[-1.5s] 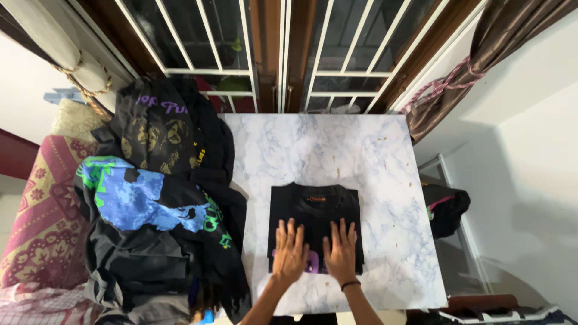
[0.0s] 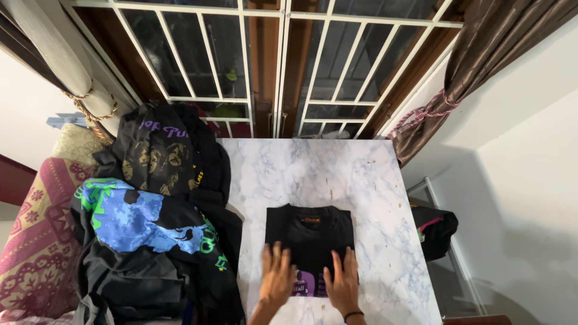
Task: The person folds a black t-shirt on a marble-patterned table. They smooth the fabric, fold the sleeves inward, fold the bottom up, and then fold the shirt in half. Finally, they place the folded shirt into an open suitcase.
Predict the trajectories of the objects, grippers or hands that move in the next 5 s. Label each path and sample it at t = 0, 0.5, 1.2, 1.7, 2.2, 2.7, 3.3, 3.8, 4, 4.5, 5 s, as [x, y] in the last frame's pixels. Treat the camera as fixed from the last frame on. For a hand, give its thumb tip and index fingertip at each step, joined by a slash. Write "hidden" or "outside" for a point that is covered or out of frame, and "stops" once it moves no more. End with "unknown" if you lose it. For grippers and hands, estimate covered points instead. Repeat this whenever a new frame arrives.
folded black t-shirt with purple print: [310, 251] [310, 251] [314, 251] [331, 269] [335, 269] [335, 270] [380, 306] outside outside outside outside
left hand: [294, 269]/[287, 251] [288, 269]/[279, 249] [281, 266]/[282, 256] [306, 281]/[304, 280] [292, 267]/[286, 244] [291, 269]/[285, 265] [338, 291]/[331, 288] outside outside outside outside
right hand: [326, 268]/[332, 251] [326, 268]/[334, 250] [349, 280]/[358, 268] [368, 291]/[380, 292] [378, 271]/[396, 264] [372, 274]/[379, 270] [409, 313]/[413, 305] outside outside outside outside

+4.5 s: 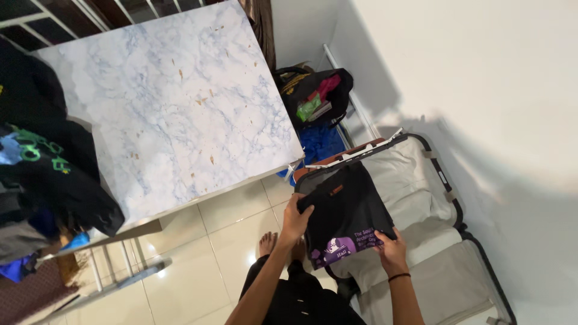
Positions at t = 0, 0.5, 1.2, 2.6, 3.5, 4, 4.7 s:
folded black t-shirt with purple print: [345, 215] [356, 207] [348, 195] stops
left hand: [312, 204]/[306, 197] [323, 191]/[313, 186] [321, 195]/[316, 182] [340, 198]/[322, 187] [347, 195]/[331, 179] [349, 203]/[336, 188] [338, 199]/[339, 195]
right hand: [376, 229]/[381, 220] [383, 215]/[386, 206] [369, 194]/[379, 189] [353, 189]/[357, 174] [350, 189]/[351, 174] [348, 193]/[355, 177] [353, 188]/[351, 180]

